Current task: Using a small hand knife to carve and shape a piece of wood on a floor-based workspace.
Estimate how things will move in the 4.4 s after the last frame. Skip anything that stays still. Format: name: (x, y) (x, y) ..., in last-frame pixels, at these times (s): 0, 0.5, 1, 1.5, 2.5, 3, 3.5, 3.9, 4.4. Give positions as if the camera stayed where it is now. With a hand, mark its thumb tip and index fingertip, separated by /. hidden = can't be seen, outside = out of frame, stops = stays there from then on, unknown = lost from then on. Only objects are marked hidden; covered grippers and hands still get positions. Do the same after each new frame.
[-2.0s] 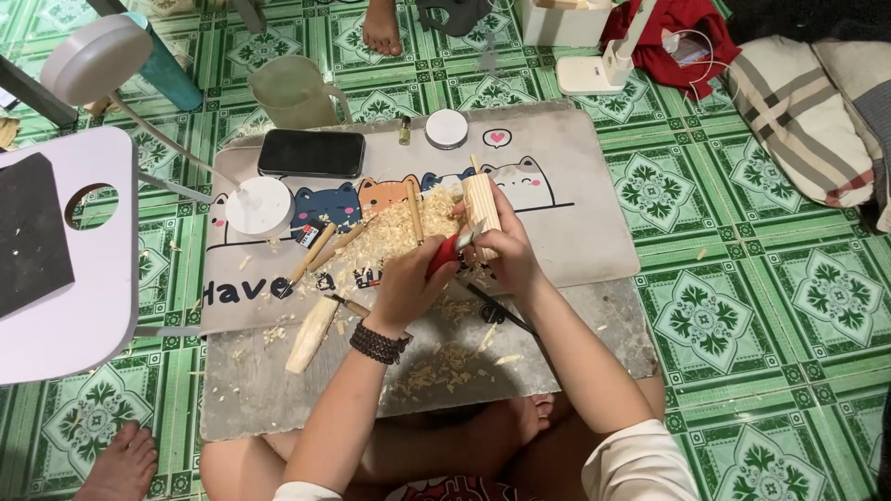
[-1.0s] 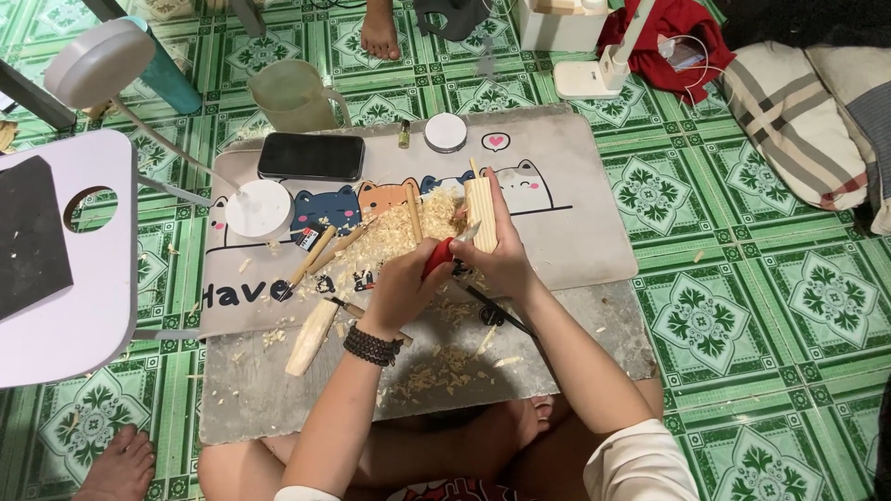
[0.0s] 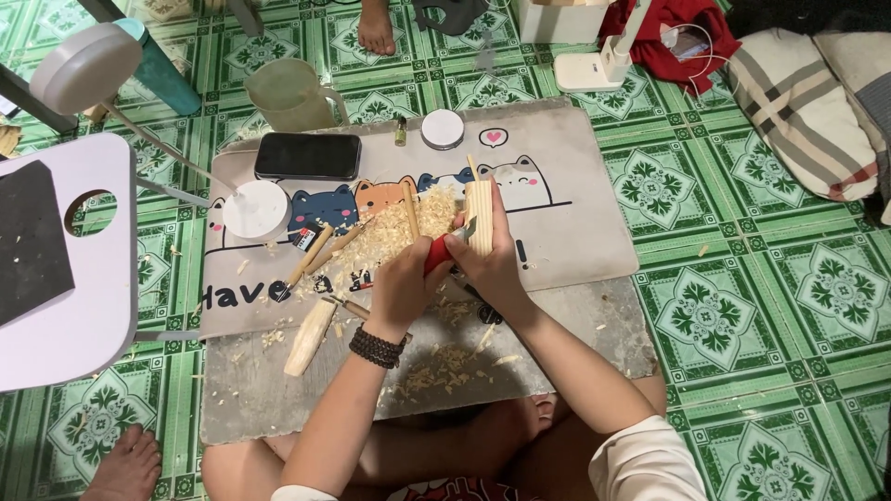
right hand: (446, 235)/(493, 178) (436, 251)/(480, 174) (439, 247)/(478, 174) (446, 238)/(491, 175) (449, 239)/(491, 189) (443, 273)/(454, 198) (442, 275)/(440, 209) (437, 244)/(458, 198) (438, 236)/(463, 204)

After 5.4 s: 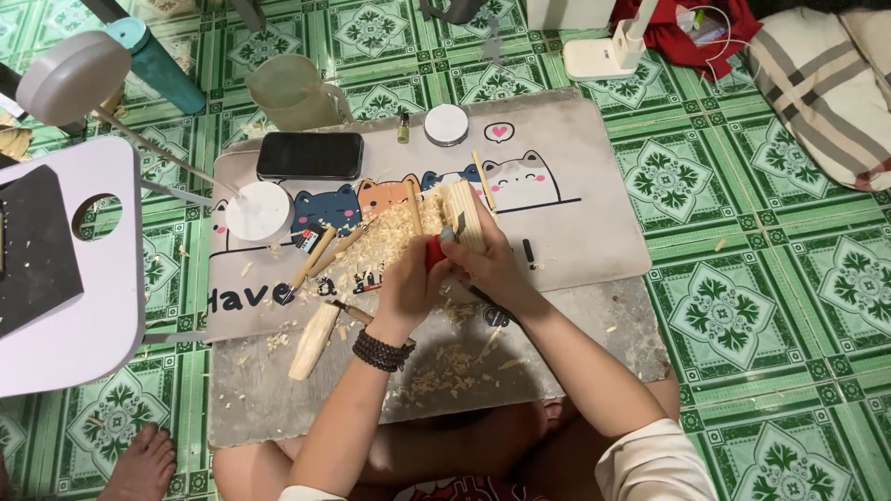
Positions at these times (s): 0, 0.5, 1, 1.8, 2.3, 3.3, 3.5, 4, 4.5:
red-handled utility knife: (436, 248) (436, 249) (415, 257) (420, 257) (428, 255) (444, 256) stops
pale rectangular wood block: (464, 216) (468, 218) (455, 221) (442, 231) (468, 223) (476, 221) stops
left hand: (454, 261)/(437, 246) (453, 264)/(440, 247) (444, 261)/(428, 244) (436, 255)/(431, 269) (453, 265)/(435, 245) (461, 273)/(442, 242) stops
right hand: (444, 251)/(465, 193) (441, 253)/(471, 192) (452, 245)/(462, 189) (449, 251)/(449, 205) (470, 215)/(472, 193) (485, 218)/(470, 191) (495, 214)/(471, 190) stops

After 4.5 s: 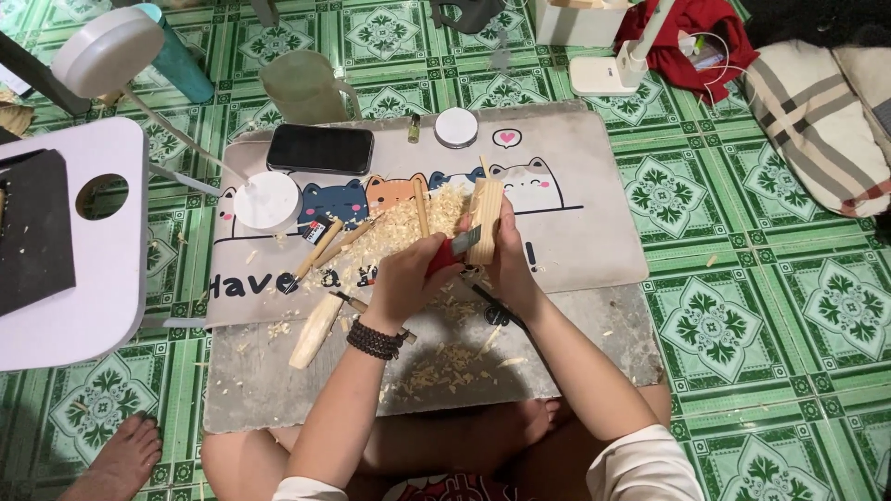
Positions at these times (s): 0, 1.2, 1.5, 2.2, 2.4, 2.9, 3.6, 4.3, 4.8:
red-handled utility knife: (447, 252) (440, 249) (439, 246) (442, 244) (447, 241) (445, 238) (436, 236) stops
left hand: (462, 270)/(446, 241) (455, 269)/(439, 238) (454, 267)/(437, 240) (445, 264)/(434, 238) (447, 263)/(434, 233) (444, 259)/(432, 228) (452, 250)/(438, 236) stops
right hand: (508, 213)/(484, 189) (447, 255)/(466, 195) (448, 254)/(457, 206) (439, 264)/(469, 185) (435, 263)/(473, 184) (436, 258)/(475, 195) (452, 235)/(478, 191) (457, 234)/(482, 191) (460, 232)/(487, 188)

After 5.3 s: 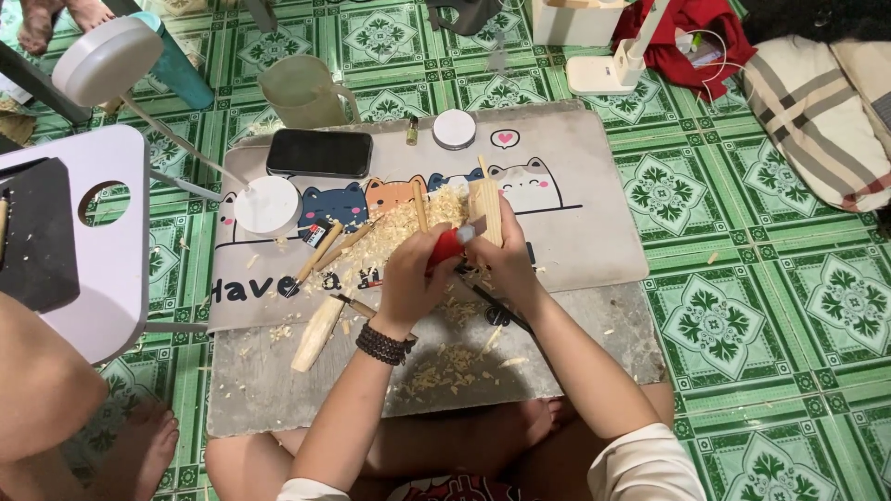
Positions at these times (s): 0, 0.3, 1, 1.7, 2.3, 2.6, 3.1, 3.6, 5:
left hand: (462, 259)/(450, 227) (457, 258)/(446, 227) (457, 261)/(437, 241) (457, 263)/(443, 251) (451, 272)/(438, 255) (454, 268)/(434, 254) (459, 262)/(437, 258) (454, 265)/(433, 262) (466, 254)/(442, 260)
right hand: (464, 235)/(482, 191) (453, 240)/(476, 179) (452, 238)/(469, 197) (449, 241)/(463, 210) (444, 257)/(465, 185) (447, 247)/(469, 185) (449, 238)/(471, 187) (448, 245)/(477, 183) (457, 223)/(476, 197)

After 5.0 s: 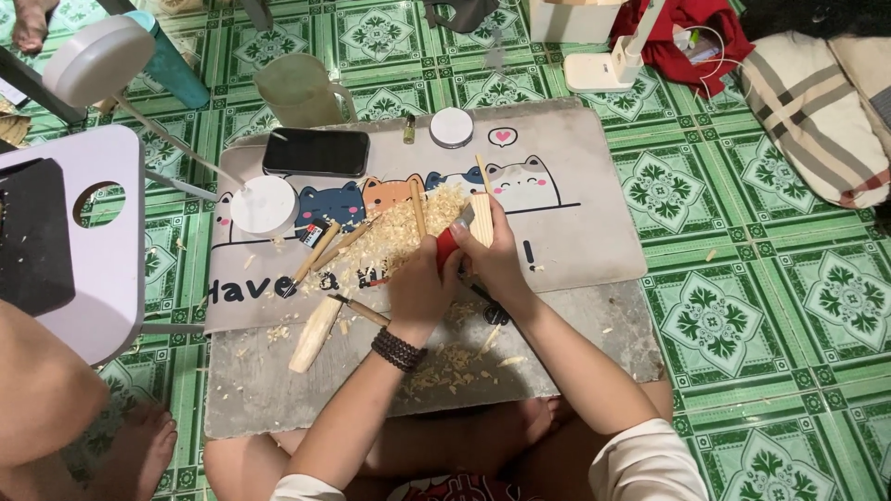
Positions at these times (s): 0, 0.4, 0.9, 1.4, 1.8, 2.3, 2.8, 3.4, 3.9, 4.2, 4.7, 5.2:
left hand: (464, 254)/(440, 260) (460, 262)/(436, 264) (457, 268)/(435, 271) (460, 265)/(433, 263) (463, 262)/(438, 263) (466, 261)/(436, 261) (461, 262)/(441, 268) (435, 241)/(460, 276) (444, 248)/(453, 288) (441, 245)/(449, 286) (454, 256)/(448, 273) (459, 263)/(434, 266)
right hand: (455, 223)/(474, 196) (448, 235)/(464, 207) (450, 261)/(474, 174) (453, 237)/(476, 180) (450, 238)/(480, 188) (455, 234)/(485, 188) (461, 257)/(459, 197) (464, 245)/(459, 204) (463, 253)/(460, 213) (464, 247)/(461, 208) (460, 239)/(472, 191) (457, 245)/(460, 208)

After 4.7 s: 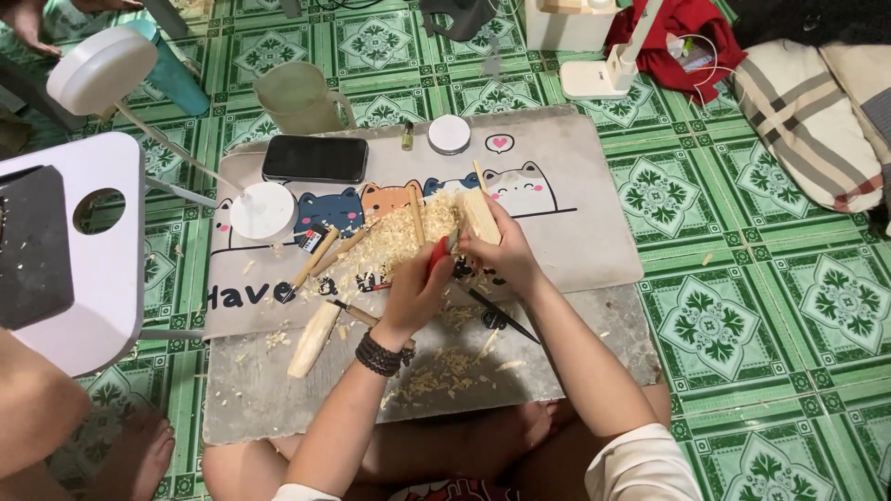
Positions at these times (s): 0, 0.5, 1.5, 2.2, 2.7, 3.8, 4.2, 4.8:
left hand: (454, 260)/(448, 276) (459, 267)/(434, 270) (459, 273)/(434, 268) (451, 267)/(431, 261) (449, 257)/(427, 258) (456, 265)/(431, 258) (459, 260)/(436, 263) (461, 269)/(438, 269)
right hand: (460, 242)/(471, 195) (457, 248)/(459, 212) (452, 266)/(456, 213) (441, 266)/(460, 205) (443, 253)/(456, 206) (443, 239)/(455, 220) (444, 233)/(455, 229) (447, 250)/(461, 200)

